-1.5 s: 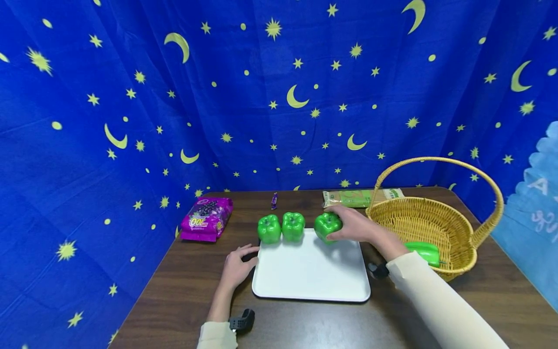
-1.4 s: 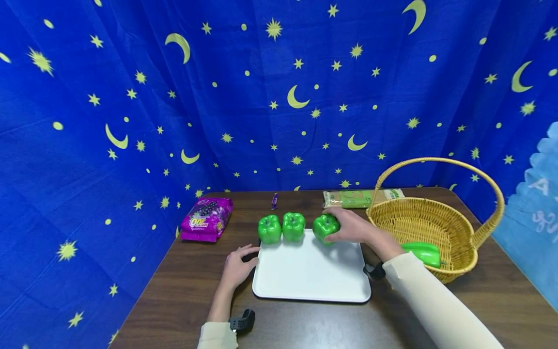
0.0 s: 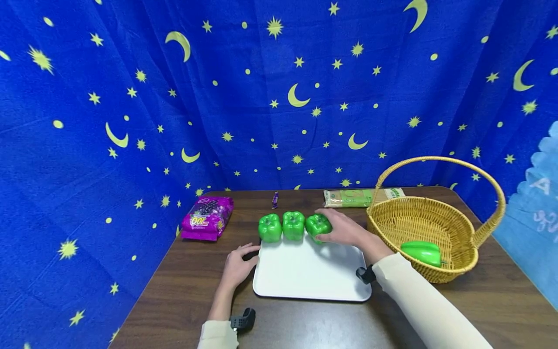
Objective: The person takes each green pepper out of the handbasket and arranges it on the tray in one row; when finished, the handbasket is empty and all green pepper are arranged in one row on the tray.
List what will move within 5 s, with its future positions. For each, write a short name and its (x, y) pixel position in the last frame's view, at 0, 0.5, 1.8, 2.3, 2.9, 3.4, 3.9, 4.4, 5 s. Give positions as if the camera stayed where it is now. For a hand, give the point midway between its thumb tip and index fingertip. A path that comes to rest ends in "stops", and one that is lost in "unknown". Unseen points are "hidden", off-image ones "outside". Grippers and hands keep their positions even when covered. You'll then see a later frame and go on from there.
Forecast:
green bell pepper: (422, 253) (422, 253) (422, 253) (422, 253) (422, 253) (422, 253) (421, 248) (416, 231) (416, 231)
right hand: (314, 225) (313, 221) (331, 214) (354, 215) (385, 219) (408, 241) (415, 237) (414, 222) (418, 220)

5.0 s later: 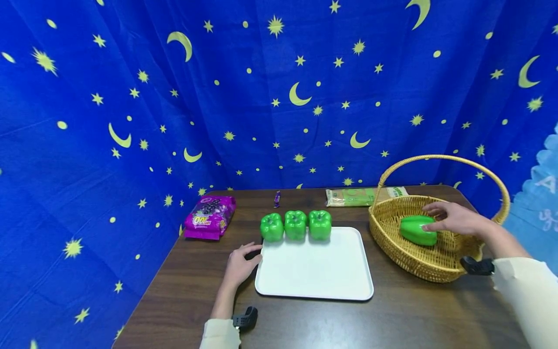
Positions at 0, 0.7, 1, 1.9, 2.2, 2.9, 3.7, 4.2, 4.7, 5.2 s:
green bell pepper: (418, 230) (418, 230) (418, 227) (420, 224) (419, 224) (410, 223) (380, 221) (360, 222) (349, 223) (344, 224)
right hand: (421, 219) (422, 227) (421, 224) (415, 217) (414, 217) (405, 216) (375, 216) (355, 217) (345, 221) (340, 222)

